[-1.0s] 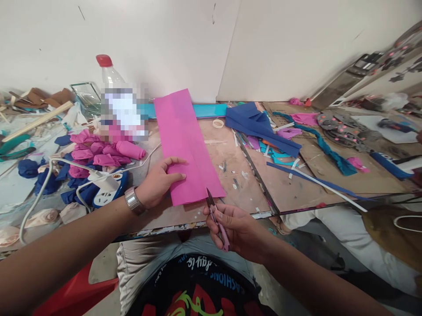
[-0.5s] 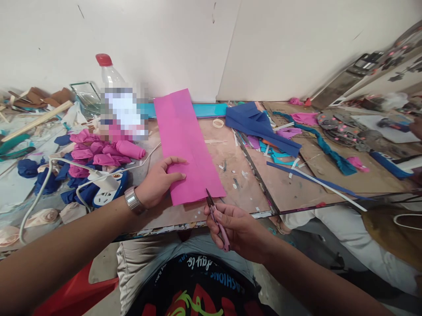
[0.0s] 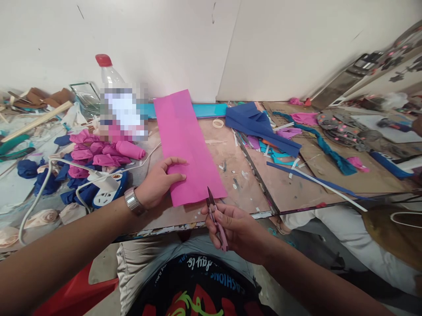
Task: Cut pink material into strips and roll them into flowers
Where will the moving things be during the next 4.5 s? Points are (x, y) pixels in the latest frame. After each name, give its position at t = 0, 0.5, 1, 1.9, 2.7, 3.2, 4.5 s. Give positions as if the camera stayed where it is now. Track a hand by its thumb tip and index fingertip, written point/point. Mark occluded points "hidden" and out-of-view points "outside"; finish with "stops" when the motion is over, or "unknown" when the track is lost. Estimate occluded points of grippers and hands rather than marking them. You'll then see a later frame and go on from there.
pink-handled scissors: (217, 219) (217, 214) (216, 213) (216, 212) (218, 209) stops
right hand: (212, 211)/(203, 213) (214, 203)/(202, 211) (211, 202)/(202, 210) (212, 202)/(203, 209) (217, 199)/(204, 211) (215, 198)/(211, 213) (214, 197)/(212, 215)

